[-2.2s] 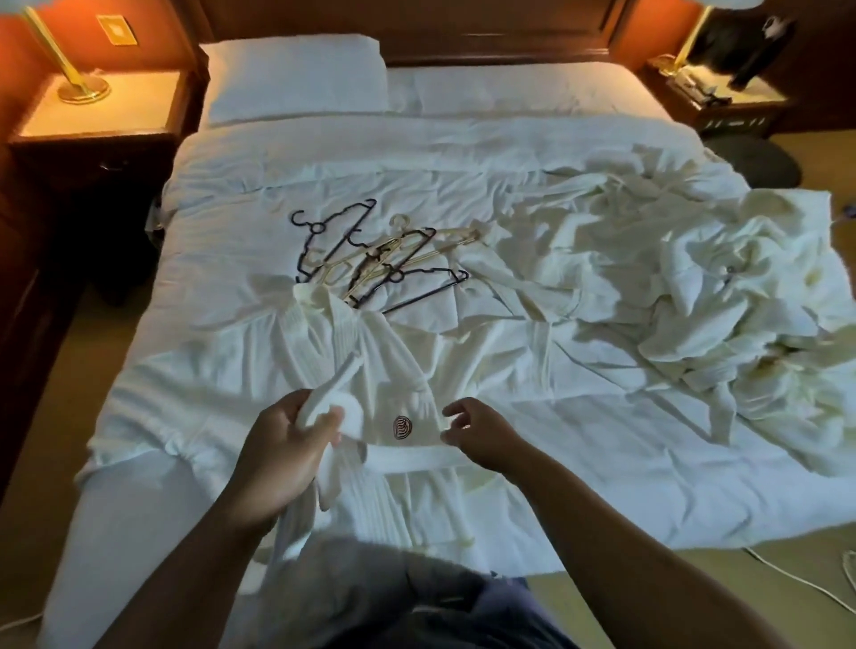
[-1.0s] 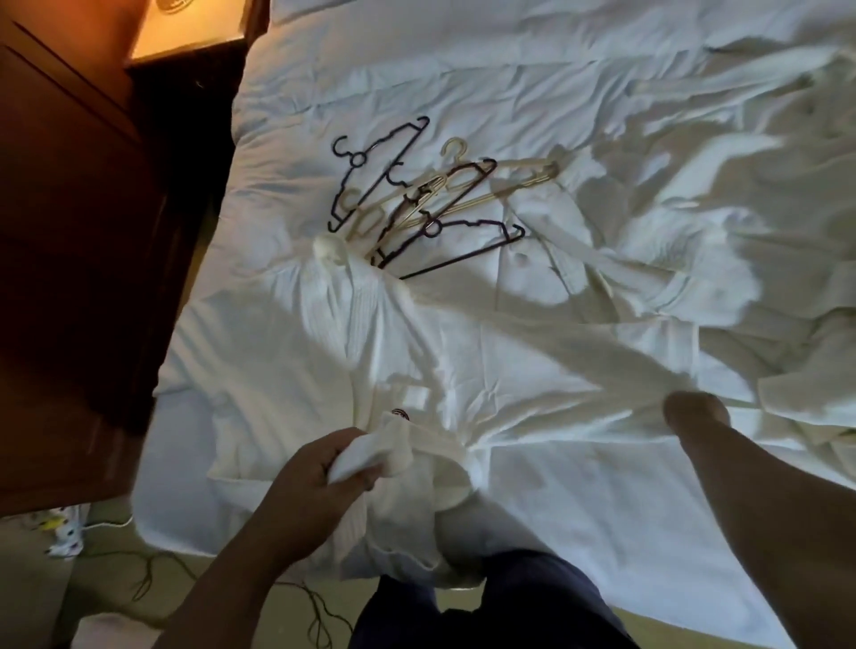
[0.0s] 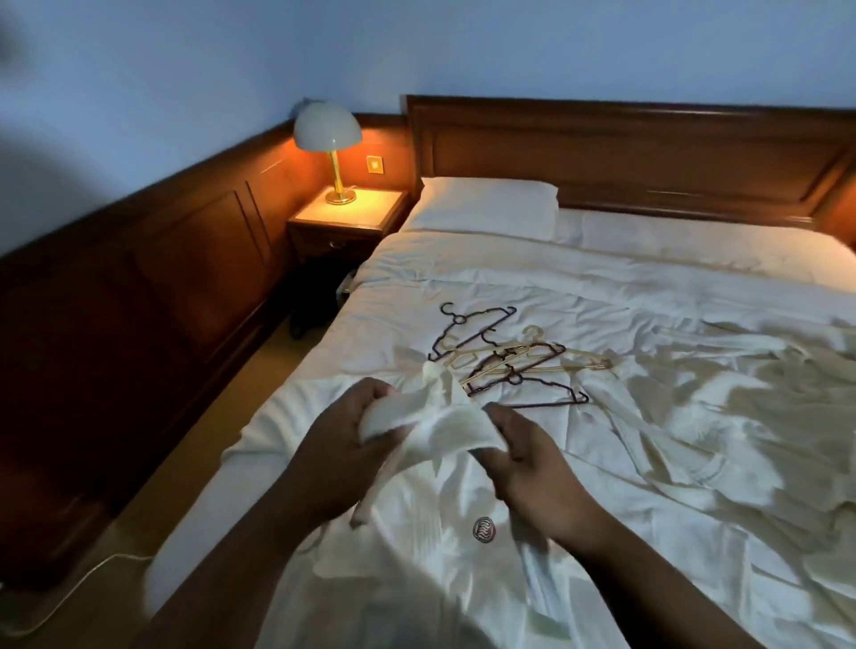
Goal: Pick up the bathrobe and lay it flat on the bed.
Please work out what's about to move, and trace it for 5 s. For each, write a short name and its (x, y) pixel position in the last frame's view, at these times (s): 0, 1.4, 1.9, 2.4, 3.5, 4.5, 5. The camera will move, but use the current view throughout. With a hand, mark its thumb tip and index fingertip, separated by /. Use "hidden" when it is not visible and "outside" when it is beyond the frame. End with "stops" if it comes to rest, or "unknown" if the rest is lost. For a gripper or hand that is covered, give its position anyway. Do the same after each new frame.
white bathrobe with logo: (435, 508) outside (179, 616) (177, 611) (264, 594) (337, 567) (359, 554)
left hand: (412, 417)/(403, 406) (146, 509)/(171, 496) (204, 481)/(284, 503) (175, 583)/(226, 547) (198, 615)/(242, 594) outside/(218, 642) (230, 587)/(220, 602)
right hand: (464, 440)/(462, 444) (154, 542)/(192, 546) (137, 560)/(120, 576) (214, 513)/(244, 504) (247, 612)/(305, 531) outside outside

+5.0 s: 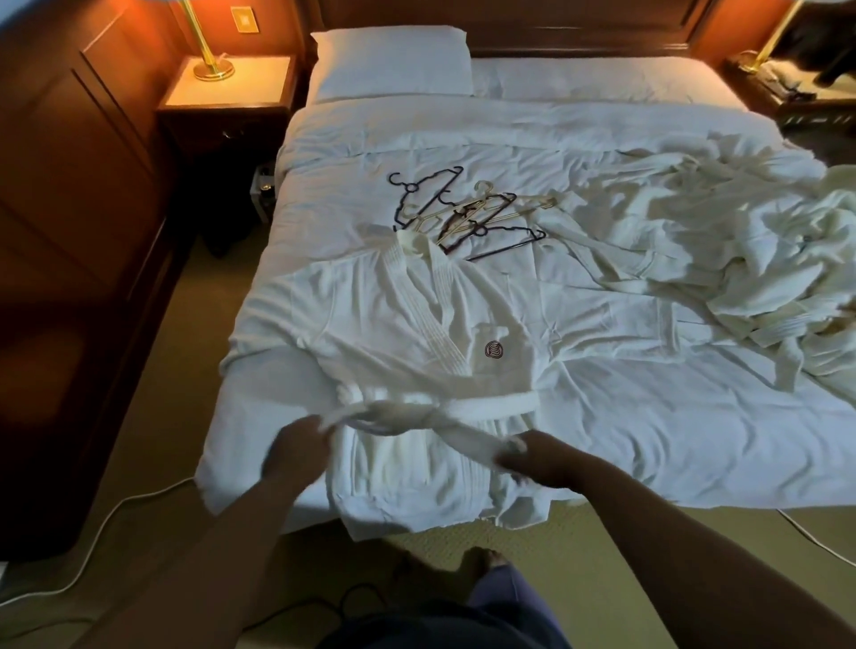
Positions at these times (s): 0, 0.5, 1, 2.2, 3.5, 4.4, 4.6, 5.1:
white bathrobe with logo: (431, 368) (428, 362) (423, 361) (428, 357) (430, 358) (438, 349) (435, 352) (430, 345)
left hand: (329, 425)/(323, 439) (311, 437)/(306, 456) (335, 441)/(330, 453) (292, 419)/(291, 439) (414, 534)/(407, 520) (373, 464)/(378, 464) (382, 422)/(385, 422) (416, 408)/(421, 404)
right hand: (508, 454)/(519, 464) (520, 437)/(528, 451) (498, 440)/(505, 451) (559, 431)/(572, 454) (461, 480)/(485, 464) (463, 397)/(474, 391) (455, 384)/(463, 378) (445, 366)/(441, 361)

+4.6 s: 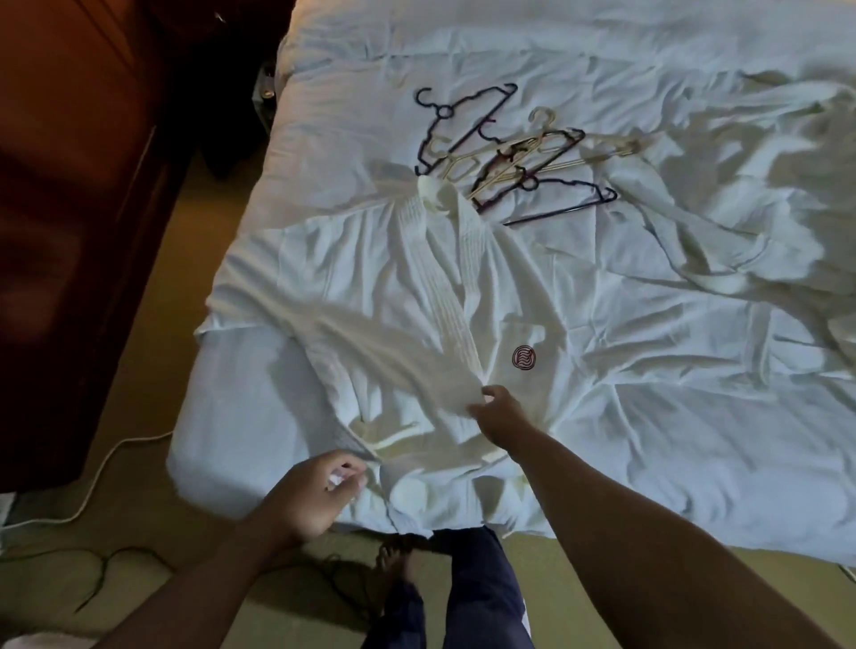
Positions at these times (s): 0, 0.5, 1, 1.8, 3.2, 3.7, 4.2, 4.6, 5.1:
left hand: (363, 476)/(368, 472) (414, 446)/(420, 442) (396, 445)/(400, 451) (397, 469)/(398, 459) (425, 505)/(407, 462) (382, 501)/(391, 471) (339, 571)/(335, 533) (414, 483)/(398, 471) (357, 452)/(349, 442)
right hand: (469, 411)/(481, 397) (459, 381)/(455, 370) (449, 368)/(452, 368) (457, 379)/(450, 373) (469, 442)/(482, 442) (513, 472)/(523, 445) (493, 516)/(514, 494) (508, 498)/(503, 509) (549, 443)/(558, 474)

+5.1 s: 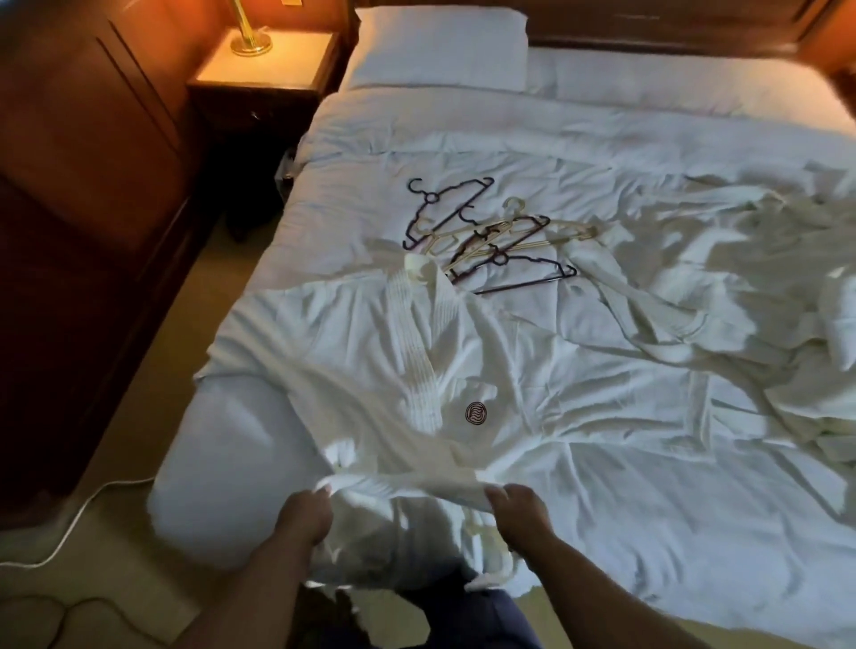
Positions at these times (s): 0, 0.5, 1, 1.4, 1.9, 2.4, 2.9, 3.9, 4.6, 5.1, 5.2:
white bathrobe with logo: (415, 415) (418, 409) (414, 416) (416, 415) (416, 415) (416, 415) (410, 405) (462, 384) (456, 385) (433, 394) (433, 393)
left hand: (319, 488)/(315, 481) (290, 615)/(284, 608) outside outside (237, 571)/(247, 570) (234, 386)/(238, 392) (197, 373)/(204, 384) (585, 470)/(578, 453) (498, 414)/(497, 410) (443, 317)/(427, 310) (446, 306)/(434, 306)
right hand: (492, 488)/(497, 517) (427, 630)/(447, 605) outside/(452, 627) outside (387, 541)/(394, 513) (308, 446)/(311, 434) (306, 406)/(309, 397) (694, 454)/(712, 460) (634, 445)/(644, 440) (518, 404)/(529, 383) (515, 405)/(527, 382)

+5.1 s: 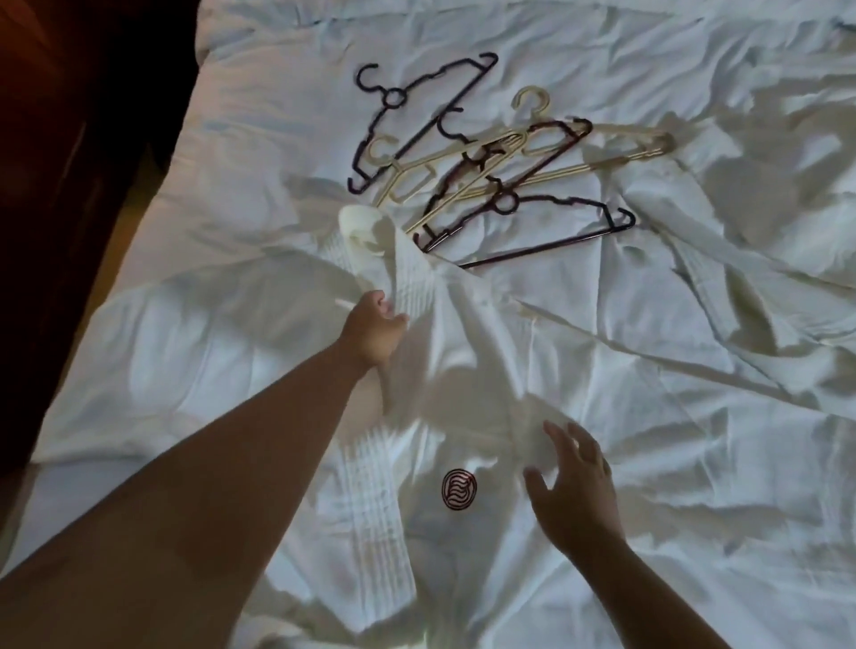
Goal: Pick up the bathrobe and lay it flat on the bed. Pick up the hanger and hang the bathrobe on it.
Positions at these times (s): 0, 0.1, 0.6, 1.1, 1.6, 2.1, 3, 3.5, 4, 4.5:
white bathrobe with logo: (388, 455) (390, 452) (406, 399) (409, 367) (411, 346) stops
dark brown plastic hanger: (519, 229) (519, 229) (519, 229) (519, 229) (518, 195) (517, 147) (472, 115) (472, 115) (498, 133) (517, 57)
dark brown plastic hanger: (488, 177) (488, 177) (488, 177) (488, 177) (488, 177) (474, 139) (471, 124) stops
cream plastic hanger: (431, 185) (431, 185) (431, 185) (431, 185) (431, 185) (431, 185) (421, 159) (539, 104) (564, 130) (564, 130)
cream plastic hanger: (546, 153) (546, 153) (546, 153) (546, 153) (546, 153) (559, 139) (548, 126) stops
left hand: (406, 317)/(383, 301) (412, 296)/(395, 291) (409, 259)/(401, 265) (412, 266)/(408, 260) (413, 292)/(372, 249) (418, 295)/(339, 255) (418, 304)/(344, 264) (418, 304)/(346, 263) (419, 304)/(347, 262) (418, 300)/(342, 257)
right hand: (528, 472)/(548, 428) (524, 469)/(546, 424) (516, 344)/(542, 304) (485, 294)/(525, 235) (512, 240)/(528, 226) (485, 176)/(531, 162) (426, 174)/(418, 188) (538, 123)/(520, 119) (505, 182)/(516, 169) (619, 88)/(619, 87)

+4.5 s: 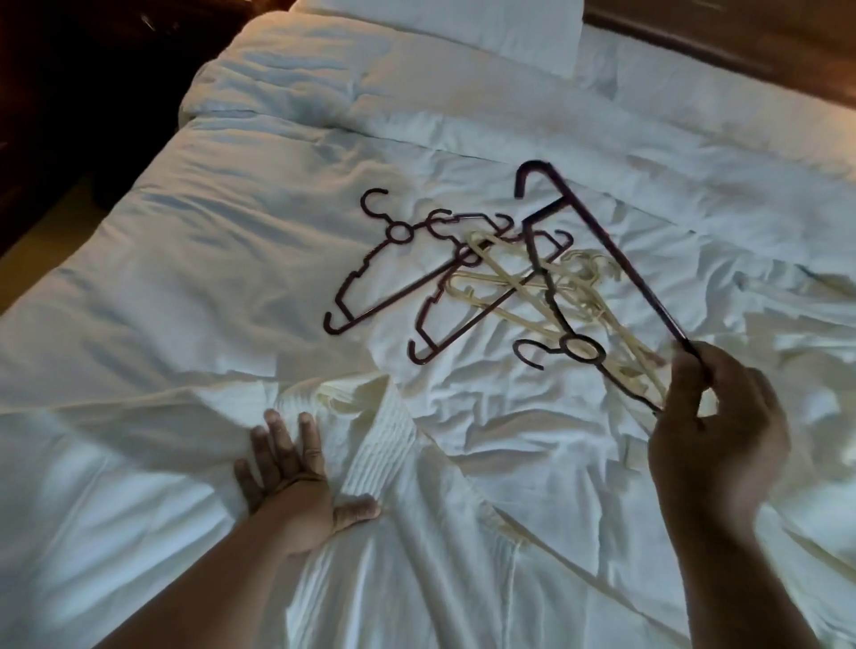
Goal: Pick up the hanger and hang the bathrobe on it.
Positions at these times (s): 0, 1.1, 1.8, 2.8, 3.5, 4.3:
white bathrobe with logo: (368, 549) (368, 549) (368, 549) (309, 611) (297, 609) (341, 600)
dark brown plastic hanger: (602, 308) outside outside (114, 467) (310, 484) (308, 494)
left hand: (385, 499)/(296, 416) outside outside outside (237, 532)/(266, 414) (320, 530)/(271, 463)
right hand: (701, 359)/(691, 347) outside outside (324, 503)/(364, 514) (308, 527)/(350, 453) (289, 554)/(305, 431)

